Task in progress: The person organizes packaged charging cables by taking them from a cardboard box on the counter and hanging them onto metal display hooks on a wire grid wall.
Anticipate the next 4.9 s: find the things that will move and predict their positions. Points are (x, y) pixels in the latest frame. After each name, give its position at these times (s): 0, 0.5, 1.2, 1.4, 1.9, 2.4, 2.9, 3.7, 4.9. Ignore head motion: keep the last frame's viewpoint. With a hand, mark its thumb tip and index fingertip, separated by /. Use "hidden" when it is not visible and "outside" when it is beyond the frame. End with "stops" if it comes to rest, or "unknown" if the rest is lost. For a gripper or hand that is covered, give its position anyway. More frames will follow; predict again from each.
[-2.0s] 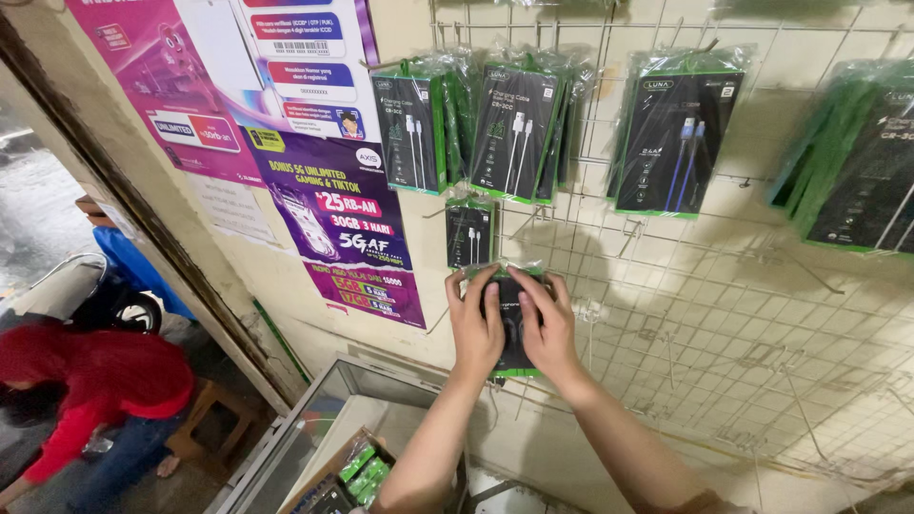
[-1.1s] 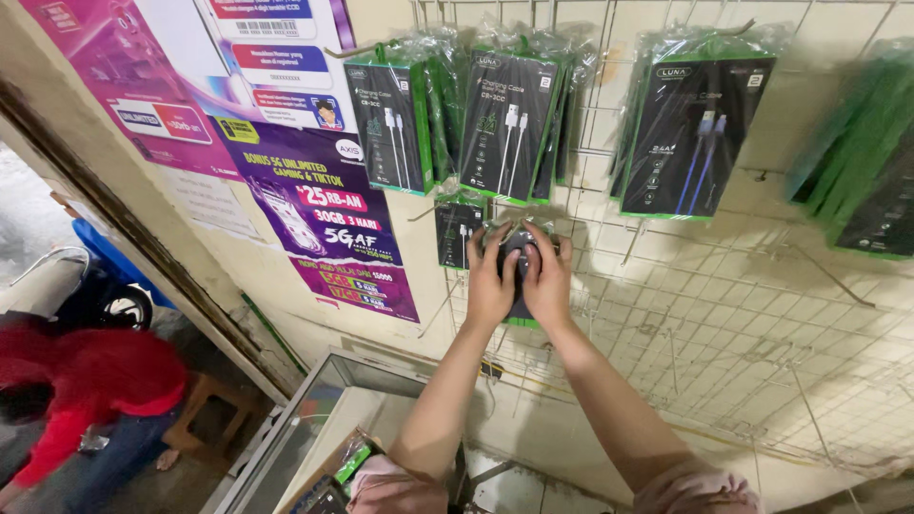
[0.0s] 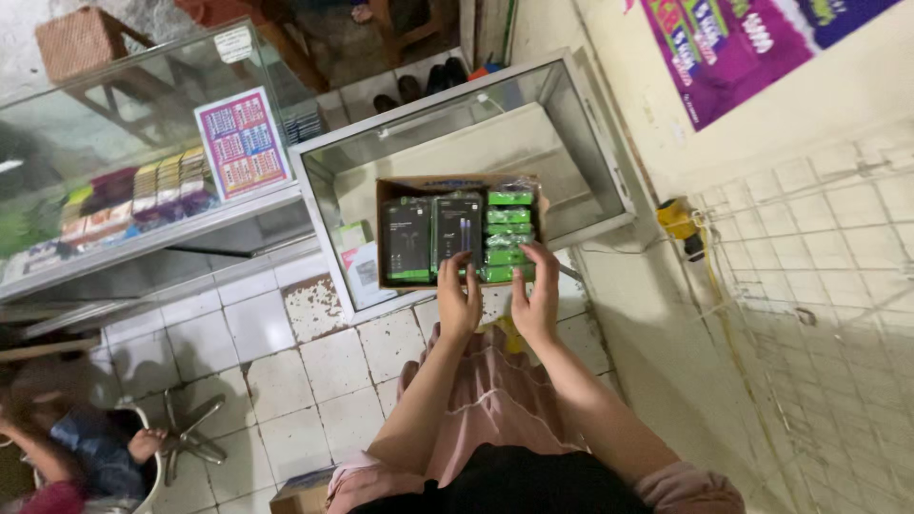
black and green blue-cable package: (458, 233) (454, 244) (530, 264) (613, 288) (880, 443) outside outside outside outside
left hand: (470, 266)/(468, 252) (442, 265)/(428, 256) (509, 275)/(509, 257) (586, 298)/(597, 269) outside outside outside outside (440, 258)/(425, 246)
right hand: (518, 267)/(526, 245) (466, 268)/(481, 246) (545, 245)/(595, 201) (648, 275)/(699, 237) outside outside outside outside (460, 259)/(477, 237)

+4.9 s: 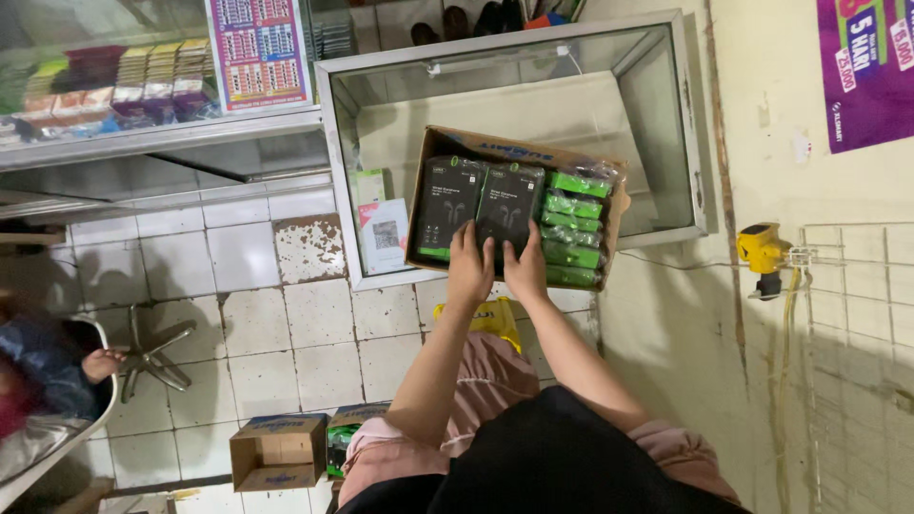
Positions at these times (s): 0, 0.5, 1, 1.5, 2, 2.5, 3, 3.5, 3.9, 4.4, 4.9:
black and green earphone package: (507, 210) (513, 206) (727, 282) outside outside outside outside outside stops
black and green earphone package: (447, 207) (447, 207) (447, 207) (447, 207) (447, 207) (447, 207) (447, 207) (447, 207) (447, 207) (455, 223) (470, 222)
left hand: (488, 239)/(470, 218) (500, 235)/(480, 218) (770, 289)/(748, 216) outside outside outside outside (836, 323)/(874, 274) (491, 278)/(472, 249) (449, 257)/(426, 240) (463, 259)/(427, 236)
right hand: (506, 240)/(532, 218) (516, 243)/(539, 222) (741, 351)/(765, 331) outside unknown

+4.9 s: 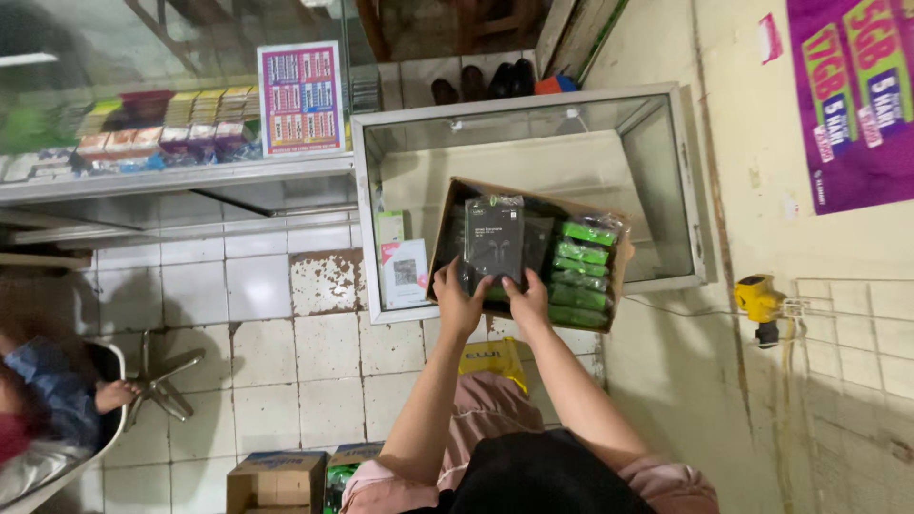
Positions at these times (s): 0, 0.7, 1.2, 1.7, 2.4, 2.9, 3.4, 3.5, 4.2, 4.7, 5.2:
black and green earphone package: (494, 246) (840, 328) outside outside outside outside outside outside outside outside outside
left hand: (487, 278)/(455, 256) (882, 331)/(857, 278) outside unknown
right hand: (503, 278)/(513, 266) (822, 360)/(884, 342) outside outside outside unknown

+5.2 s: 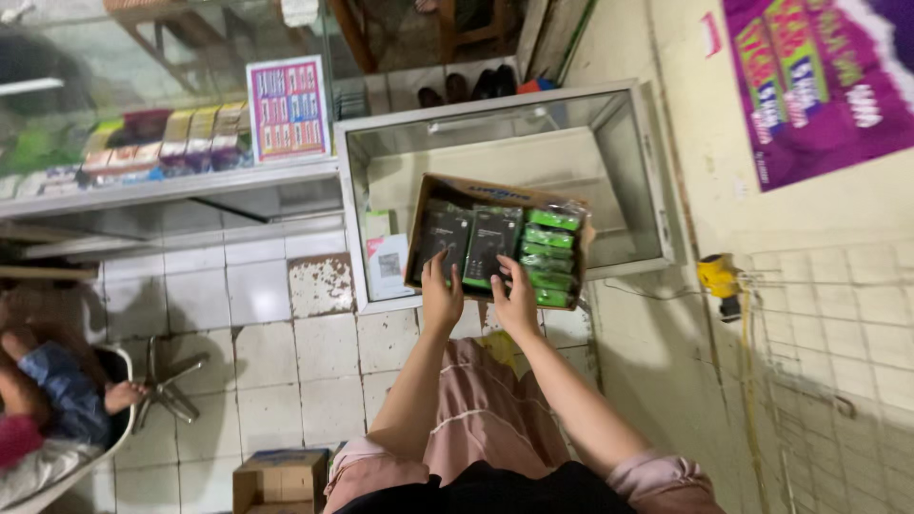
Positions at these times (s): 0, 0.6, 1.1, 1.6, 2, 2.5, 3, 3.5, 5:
black and green earphone package: (444, 240) (441, 250) (501, 238) (769, 339) outside outside outside outside hidden
left hand: (453, 265)/(445, 250) (442, 267)/(417, 262) (490, 248)/(465, 235) (812, 317)/(785, 227) outside outside outside outside (464, 270)/(457, 262)
right hand: (494, 276)/(502, 256) (451, 275)/(464, 263) (502, 252)/(519, 236) (759, 339)/(775, 321) outside outside outside outside (494, 280)/(510, 258)

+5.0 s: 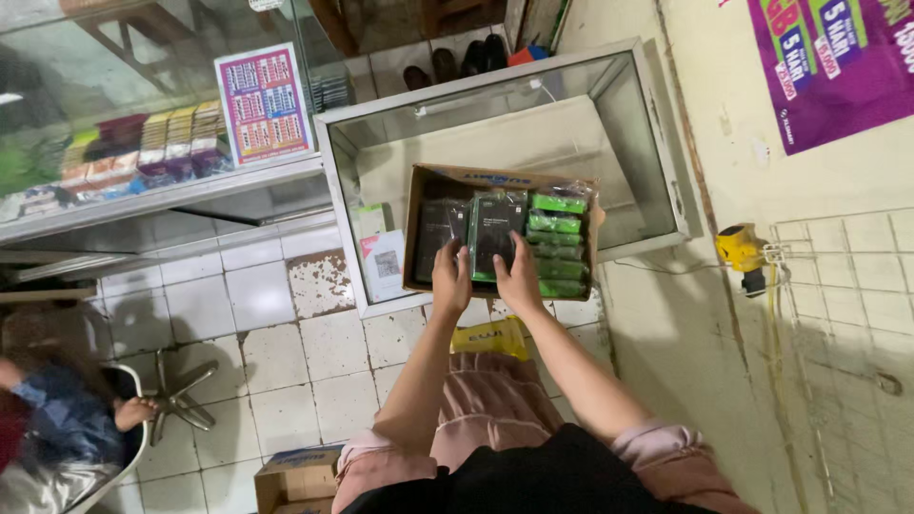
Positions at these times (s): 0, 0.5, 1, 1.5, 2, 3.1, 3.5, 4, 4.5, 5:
black and green earphone package: (497, 234) (487, 239) (551, 232) (841, 346) outside outside outside stops
left hand: (463, 248)/(456, 239) (474, 252)/(454, 246) (522, 247)/(523, 228) (787, 340)/(817, 307) outside outside outside (555, 249)/(542, 207) (515, 278)/(501, 250) (536, 293)/(516, 259)
right hand: (497, 256)/(514, 231) (489, 259)/(515, 237) (571, 243)/(647, 210) outside outside outside outside (636, 274)/(687, 244) (564, 288)/(590, 257) (558, 298)/(596, 262)

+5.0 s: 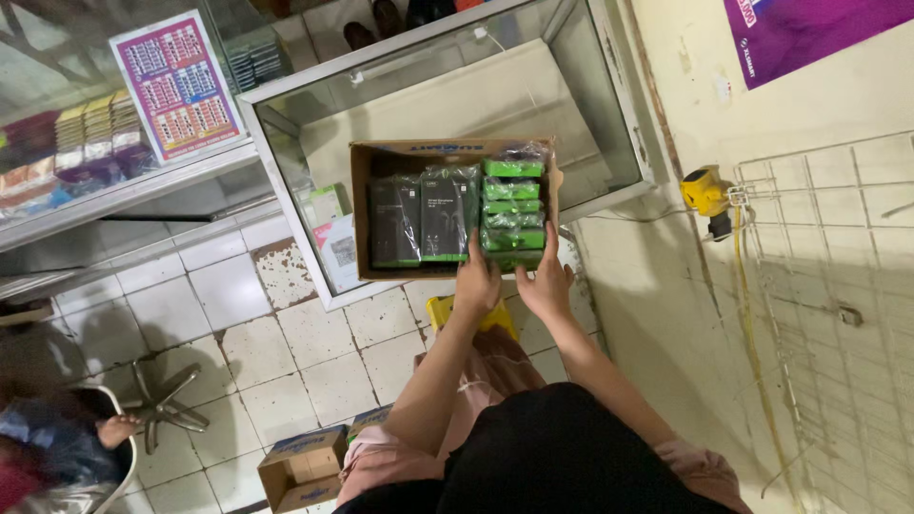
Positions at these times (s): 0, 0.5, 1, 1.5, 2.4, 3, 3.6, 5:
green and black charger box: (513, 260) (536, 264) (586, 295) (818, 486) outside outside outside hidden
green and black charger box: (513, 240) (513, 240) hidden hidden hidden hidden hidden (511, 270)
left hand: (495, 263)/(471, 228) (513, 272)/(509, 242) (571, 270)/(565, 235) (796, 383)/(782, 322) outside outside outside (490, 287)/(485, 254)
right hand: (518, 266)/(555, 225) (551, 272)/(560, 243) (608, 284)/(631, 248) (876, 479)/outside outside outside outside (514, 290)/(536, 260)

